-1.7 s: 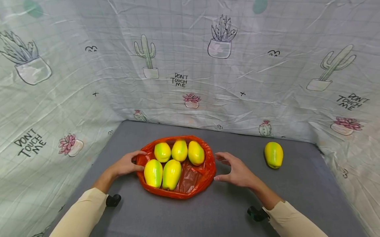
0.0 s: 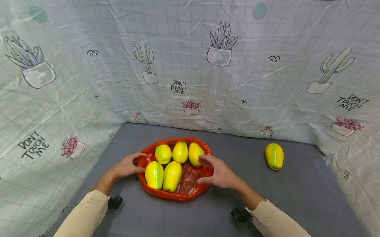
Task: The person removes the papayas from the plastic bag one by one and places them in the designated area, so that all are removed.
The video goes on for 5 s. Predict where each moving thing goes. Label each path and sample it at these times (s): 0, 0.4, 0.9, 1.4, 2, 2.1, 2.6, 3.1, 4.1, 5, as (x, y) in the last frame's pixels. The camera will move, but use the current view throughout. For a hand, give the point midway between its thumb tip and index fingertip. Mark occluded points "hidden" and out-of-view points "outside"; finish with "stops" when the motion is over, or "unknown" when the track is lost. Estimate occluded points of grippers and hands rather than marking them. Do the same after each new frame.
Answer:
right hand: (196, 169) (191, 171) (182, 173) (175, 174) (172, 176) (172, 176) (171, 179) (171, 181) (171, 179) (174, 173)

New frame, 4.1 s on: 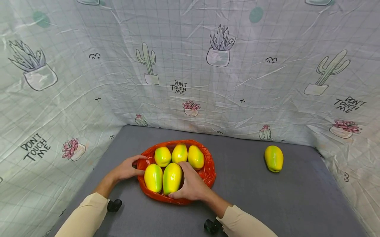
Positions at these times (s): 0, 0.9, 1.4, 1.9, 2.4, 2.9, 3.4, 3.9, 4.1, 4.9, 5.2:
yellow-green papaya: (172, 178) (174, 173) (179, 170) (182, 168) (186, 166) (193, 164) (198, 163) (204, 161) (206, 161) (214, 158) (217, 156)
right hand: (170, 179) (173, 173) (178, 171) (181, 169) (186, 167) (192, 165) (197, 164) (203, 163) (204, 162) (213, 159) (216, 158)

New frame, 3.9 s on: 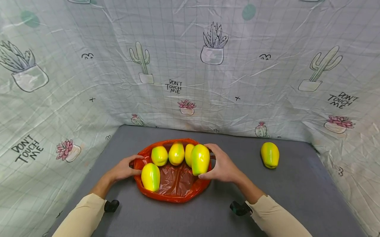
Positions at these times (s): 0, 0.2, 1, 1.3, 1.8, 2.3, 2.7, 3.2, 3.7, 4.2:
yellow-green papaya: (200, 159) (202, 159) (209, 156) (213, 154) (218, 152) (224, 150) (229, 149) (235, 148) (239, 146) (244, 145)
right hand: (199, 161) (200, 161) (209, 157) (212, 156) (218, 153) (225, 151) (229, 150) (235, 149) (240, 147) (244, 146)

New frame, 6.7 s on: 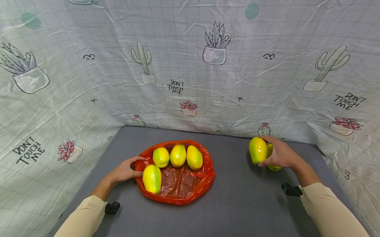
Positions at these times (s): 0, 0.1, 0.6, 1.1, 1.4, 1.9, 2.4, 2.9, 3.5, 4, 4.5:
right hand: (259, 151) (259, 152) (258, 154) (257, 155) (256, 156) (257, 157) (257, 156) (254, 150) (232, 155) (214, 162) (199, 166)

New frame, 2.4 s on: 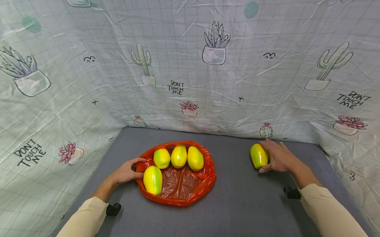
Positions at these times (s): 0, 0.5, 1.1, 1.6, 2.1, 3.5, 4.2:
right hand: (258, 157) (256, 151) (233, 156) (215, 163) (199, 167) (172, 176) (157, 181)

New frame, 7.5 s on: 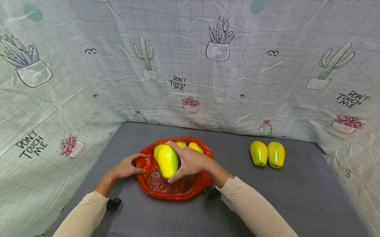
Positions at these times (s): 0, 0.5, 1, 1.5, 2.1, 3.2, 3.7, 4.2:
yellow-green papaya: (167, 161) (177, 155) (188, 150) (198, 149) (205, 146) (217, 144) (222, 143) (228, 141)
right hand: (164, 162) (173, 157) (185, 151) (195, 149) (202, 147) (214, 143) (220, 142) (226, 142)

